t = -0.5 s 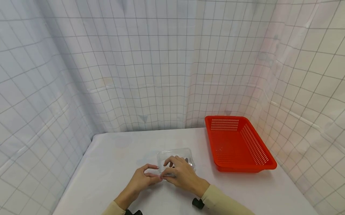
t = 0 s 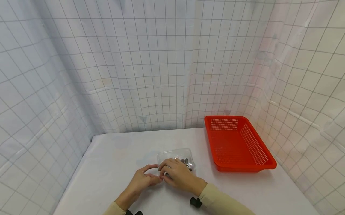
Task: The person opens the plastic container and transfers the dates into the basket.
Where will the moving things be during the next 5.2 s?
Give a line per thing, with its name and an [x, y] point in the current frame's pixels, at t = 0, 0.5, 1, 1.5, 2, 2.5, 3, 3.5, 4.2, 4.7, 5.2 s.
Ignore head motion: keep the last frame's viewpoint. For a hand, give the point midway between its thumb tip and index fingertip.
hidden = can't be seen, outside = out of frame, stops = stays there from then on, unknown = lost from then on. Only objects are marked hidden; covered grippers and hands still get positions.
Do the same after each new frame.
left hand: [155, 172] [155, 172] [153, 172] [151, 172] [154, 166] [156, 168] [156, 169] [158, 169] [159, 168] stops
right hand: [156, 177] [156, 170] [159, 164] [173, 166] [174, 167] [179, 157] [180, 142] [182, 146] [182, 155] [177, 157] [171, 164]

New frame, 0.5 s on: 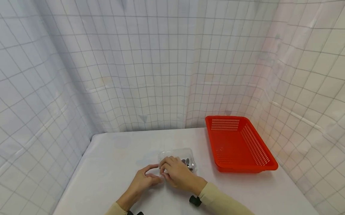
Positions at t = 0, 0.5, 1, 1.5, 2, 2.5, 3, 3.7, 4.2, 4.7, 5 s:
left hand: [156, 172] [154, 172] [152, 172] [155, 167] [157, 168] [157, 170] [159, 169] [160, 168] stops
right hand: [157, 170] [160, 165] [174, 166] [175, 168] [181, 158] [181, 143] [183, 146] [183, 155] [178, 158] [172, 164] [172, 171]

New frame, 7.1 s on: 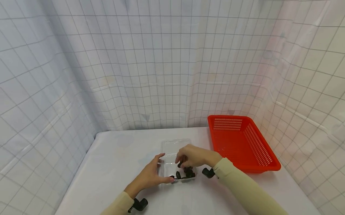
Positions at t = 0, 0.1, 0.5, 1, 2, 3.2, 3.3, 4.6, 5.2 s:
dark brown date: [180, 165] [180, 164] [189, 151] [208, 140] [221, 139] hidden hidden [221, 152] [221, 152]
right hand: [173, 166] [174, 164] [183, 154] [202, 141] [215, 140] [198, 146] [195, 148] [171, 175] [172, 178]

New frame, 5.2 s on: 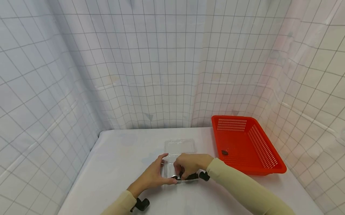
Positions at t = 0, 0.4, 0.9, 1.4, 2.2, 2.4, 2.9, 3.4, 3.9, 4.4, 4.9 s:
dark brown date: [181, 175] [182, 174] [182, 171] [184, 166] [196, 155] [199, 152] [208, 147] [216, 145] [221, 141] [223, 140] [223, 147]
right hand: [175, 178] [176, 177] [174, 174] [178, 168] [190, 157] [194, 155] [202, 149] [210, 146] [216, 144] [218, 142] [218, 141]

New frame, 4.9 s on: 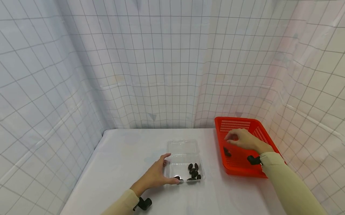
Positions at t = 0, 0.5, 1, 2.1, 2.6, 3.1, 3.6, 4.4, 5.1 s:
dark brown date: [190, 167] [190, 167] [190, 167] [190, 167] [186, 169] [185, 167] [188, 165] [200, 158] [214, 151]
right hand: [221, 142] [217, 142] [203, 149] [181, 172] [179, 173] [178, 170] [181, 167] [193, 161] [207, 154]

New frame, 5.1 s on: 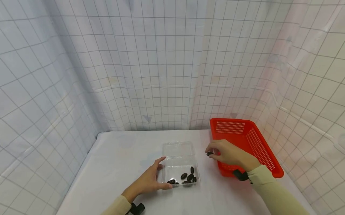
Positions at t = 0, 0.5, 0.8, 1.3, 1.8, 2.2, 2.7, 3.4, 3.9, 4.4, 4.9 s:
dark brown date: [209, 153] [218, 148] [221, 146] [226, 144] [227, 144] [229, 158] stops
right hand: [202, 156] [211, 151] [216, 148] [220, 146] [222, 145] [221, 145] [216, 145] [199, 152] [185, 165] [176, 175] [176, 179]

